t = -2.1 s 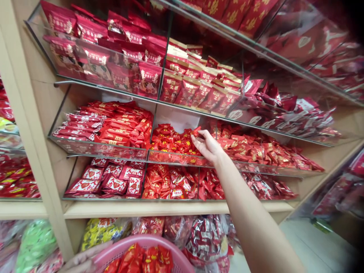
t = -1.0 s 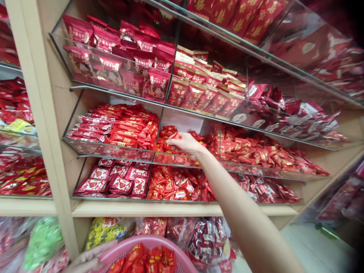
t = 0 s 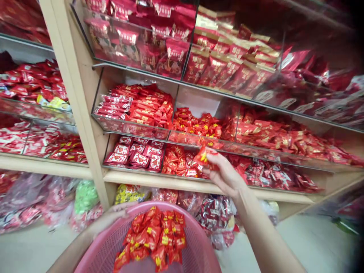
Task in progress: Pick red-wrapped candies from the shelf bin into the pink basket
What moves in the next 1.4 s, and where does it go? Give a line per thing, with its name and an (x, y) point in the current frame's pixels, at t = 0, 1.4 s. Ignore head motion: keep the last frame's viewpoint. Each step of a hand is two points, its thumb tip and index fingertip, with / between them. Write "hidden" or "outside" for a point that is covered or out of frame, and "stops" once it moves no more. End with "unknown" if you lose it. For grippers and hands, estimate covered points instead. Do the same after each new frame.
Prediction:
right hand: (206, 155)/(204, 151) (158, 260)/(154, 238)

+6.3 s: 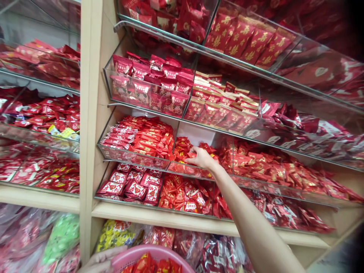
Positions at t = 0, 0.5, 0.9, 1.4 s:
handful of red-wrapped candies: (192, 155) (210, 156) outside hidden
right hand: (186, 160)/(191, 154) (200, 158)/(206, 154) outside outside

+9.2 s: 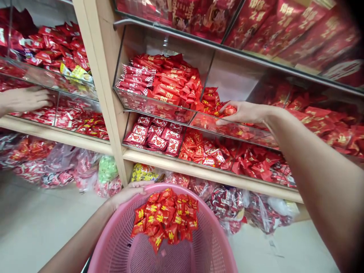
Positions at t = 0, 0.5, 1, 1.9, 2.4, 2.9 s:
pink plastic basket: (162, 241) (162, 243) (162, 234) (163, 236) (161, 231) (163, 224)
handful of red-wrapped candies: (229, 111) (229, 109) (229, 106) (205, 226) hidden hidden

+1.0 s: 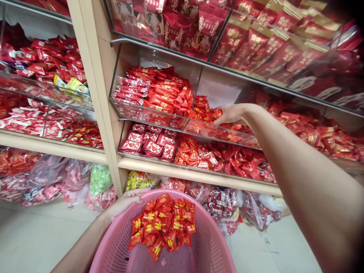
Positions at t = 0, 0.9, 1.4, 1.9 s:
pink plastic basket: (162, 243) (163, 244) (161, 239) (163, 231)
handful of red-wrapped candies: (218, 114) (203, 227) hidden hidden
right hand: (211, 126)/(213, 117) (207, 232)/(198, 207) (188, 254)/(181, 247) (174, 257)/(178, 253)

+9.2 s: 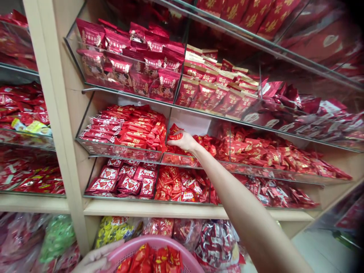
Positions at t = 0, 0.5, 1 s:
pink plastic basket: (149, 259) (146, 272) outside
handful of red-wrapped candies: (175, 136) (201, 130) (204, 252)
right hand: (167, 143)/(171, 139) (190, 132)/(193, 132) (198, 264)/(201, 244)

